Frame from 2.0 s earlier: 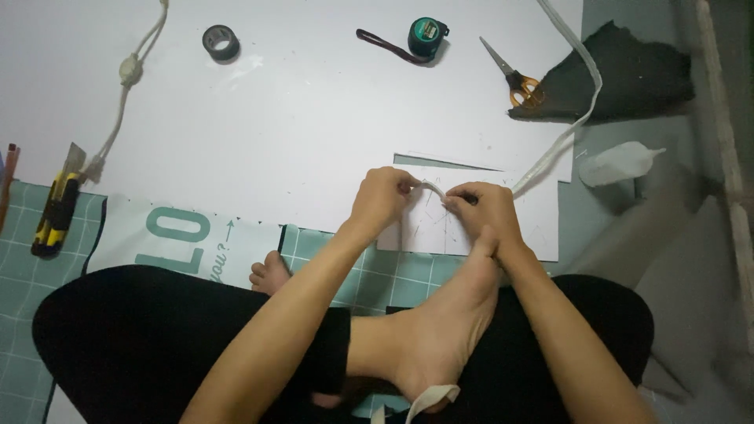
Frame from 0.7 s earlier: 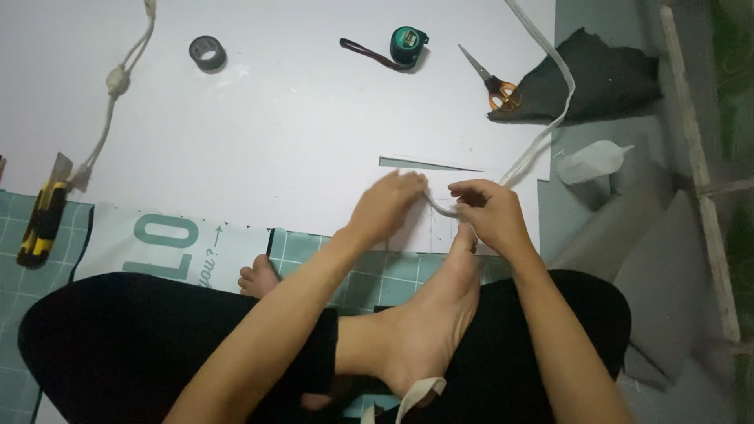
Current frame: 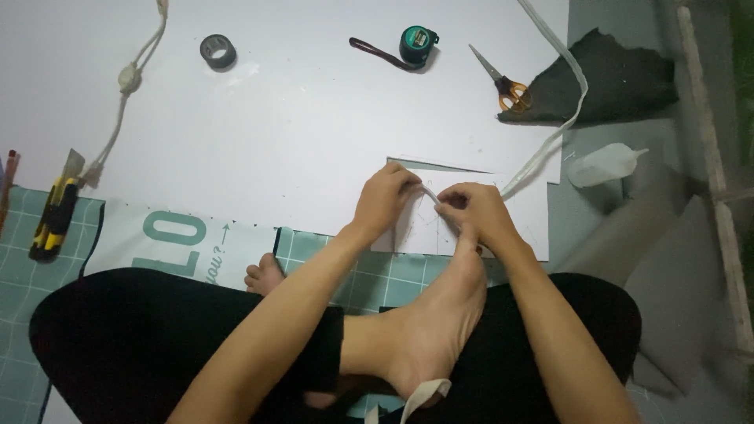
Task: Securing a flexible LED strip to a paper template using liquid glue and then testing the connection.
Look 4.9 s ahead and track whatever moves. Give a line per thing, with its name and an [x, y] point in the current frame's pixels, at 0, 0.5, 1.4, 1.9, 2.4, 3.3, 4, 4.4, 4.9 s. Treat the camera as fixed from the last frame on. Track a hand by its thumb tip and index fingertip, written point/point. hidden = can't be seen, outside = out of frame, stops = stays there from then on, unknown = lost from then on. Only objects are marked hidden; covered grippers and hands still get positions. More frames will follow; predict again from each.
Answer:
white flexible LED strip: [528, 168] [525, 165] [526, 163] [537, 153] [539, 160] [531, 169] [537, 165] stops
left hand: [418, 185]/[418, 185] [415, 185]/[416, 185] [436, 210]/[441, 190] [450, 214]/[457, 179] [447, 204]/[448, 170] [410, 194]/[412, 187] [400, 197]/[405, 190] [401, 198]/[404, 193] [399, 200]/[402, 196]
right hand: [441, 212]/[440, 202] [451, 220]/[447, 209] [455, 199]/[454, 199] [470, 190]/[465, 186] [486, 178]/[481, 177] [443, 208]/[438, 196] [446, 185]/[444, 186] [444, 192]/[441, 185] [445, 203]/[446, 193]

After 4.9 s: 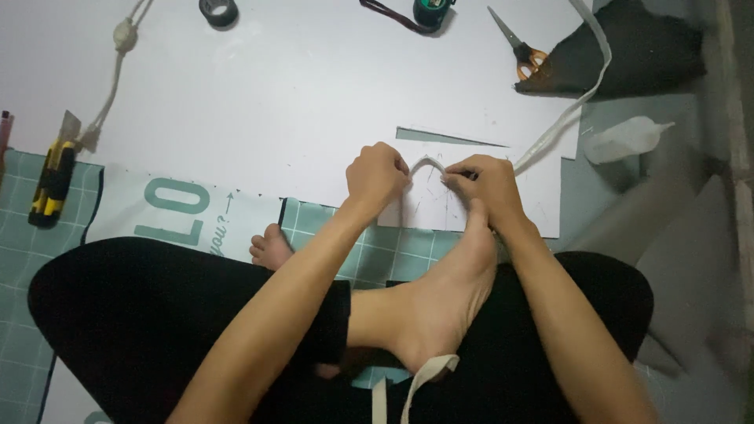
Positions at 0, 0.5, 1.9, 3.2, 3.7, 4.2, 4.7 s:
white flexible LED strip: [544, 141] [540, 134] [531, 143] [537, 138] [543, 129] [530, 128] [530, 128]
translucent glue bottle: [626, 140] [626, 140] [626, 140] [624, 150] [533, 163] [477, 185] [469, 187]
left hand: [400, 180]/[403, 176] [396, 172]/[400, 166] [397, 143]/[395, 138] [405, 122]/[405, 119] [422, 142]/[415, 138] [441, 180]/[435, 175] [426, 181]/[422, 177]
right hand: [448, 183]/[449, 173] [450, 162]/[450, 161] [520, 232]/[467, 238] [595, 140]/[637, 145] [507, 169]/[544, 149] [465, 201]/[484, 170] [453, 205]/[470, 169]

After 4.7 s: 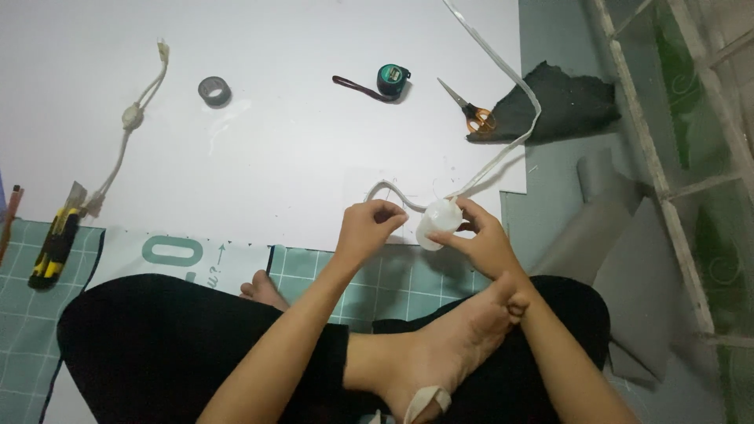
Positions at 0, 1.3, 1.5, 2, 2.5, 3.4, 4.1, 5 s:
translucent glue bottle: [439, 223] [408, 254] [409, 257] [408, 252] [406, 253] [405, 251] [431, 228] [558, 186]
left hand: [403, 221]/[400, 217] [417, 265]/[394, 248] [416, 267]/[392, 254] [417, 255]/[389, 249] [416, 251]/[390, 254] [416, 248]/[392, 254] [441, 248]/[414, 222] [371, 196]/[370, 187]
right hand: [429, 240]/[440, 207] [450, 197]/[441, 202] [454, 195]/[444, 202] [448, 202]/[441, 207] [444, 205]/[440, 207] [445, 207]/[441, 207] [433, 245]/[439, 217] [548, 197]/[579, 182]

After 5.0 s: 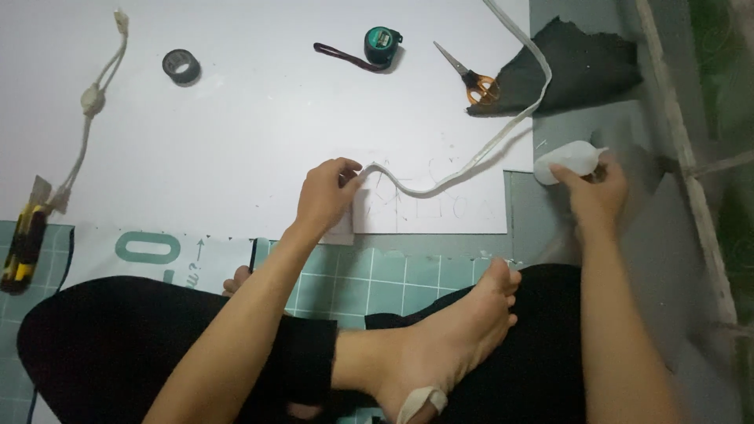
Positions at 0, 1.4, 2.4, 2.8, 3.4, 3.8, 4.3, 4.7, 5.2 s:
white flexible LED strip: [485, 148] [449, 133] [468, 202] [470, 200] [474, 204] [486, 200] [497, 186] [489, 196] [489, 191]
white paper template with sketched letters: [421, 196] [371, 179] [378, 172] stops
left hand: [358, 181]/[358, 171] [337, 201]/[340, 193] [355, 180]/[359, 184] [355, 181]/[358, 187] [371, 208]/[374, 200] [373, 215]/[373, 211] [374, 213]/[372, 210] [375, 214]/[375, 207] [373, 213]/[375, 203]
right hand: [557, 174]/[592, 157] [387, 186]/[384, 181] [385, 200]/[384, 198] [386, 202]/[381, 198] [386, 205]/[382, 203] [416, 181]/[411, 164] [442, 168]/[436, 139] [397, 176]/[404, 160] [398, 178]/[407, 158]

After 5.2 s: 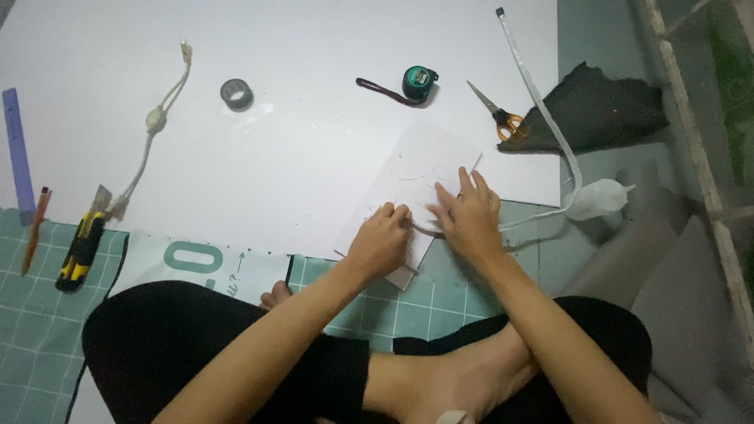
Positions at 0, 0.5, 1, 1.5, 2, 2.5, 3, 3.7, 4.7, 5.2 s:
white flexible LED strip: [516, 223] [518, 226] [516, 221] [529, 217] [530, 217] [510, 230] [509, 226] [538, 189] [423, 117] [404, 133]
left hand: [403, 235]/[405, 226] [407, 234]/[406, 227] [404, 230]/[405, 223] [407, 222]/[409, 217] [408, 217]/[406, 213] [404, 218]/[407, 210] [404, 215]/[406, 210] [407, 212]/[406, 205] [7, 272]/outside outside
right hand: [431, 204]/[438, 186] [443, 198]/[442, 189] [430, 200]/[434, 179] [460, 188]/[468, 191] [487, 167]/[479, 166] [538, 115]/[551, 114] [553, 110]/[557, 108] [447, 138]/[450, 132] [443, 133]/[440, 122] [418, 147]/[431, 146]

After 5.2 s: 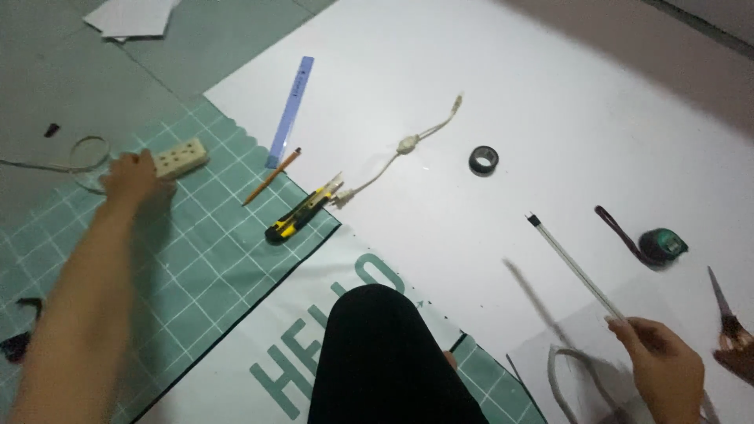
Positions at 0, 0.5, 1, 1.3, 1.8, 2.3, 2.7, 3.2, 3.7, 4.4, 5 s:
white flexible LED strip: [607, 304] [609, 312] [692, 395] [707, 407] outside outside outside outside outside outside outside
cream power strip: [172, 161] [209, 153] [402, 228] [411, 232] stops
white power cord with inline adapter: [408, 144] [408, 144] [408, 144] [413, 138] [402, 166] [425, 188] [441, 233] [471, 209] [480, 206] [477, 215] [479, 217]
left hand: [170, 189]/[152, 166] [202, 181]/[184, 160] [373, 236]/[368, 206] [431, 160]/[418, 133] [459, 157]/[458, 147] [517, 190]/[510, 182] [553, 241]/[566, 223] [561, 277]/[571, 270] [558, 285]/[571, 281] [543, 296]/[563, 292] [545, 297]/[566, 294]
right hand: [617, 327]/[627, 335] [612, 331]/[622, 337] [603, 333]/[606, 326] [608, 339]/[608, 324] [606, 337]/[602, 316] [606, 318]/[594, 309] [596, 324]/[596, 315] [597, 333]/[589, 326] [596, 333]/[580, 334] [597, 334]/[576, 340] [590, 334]/[578, 331]

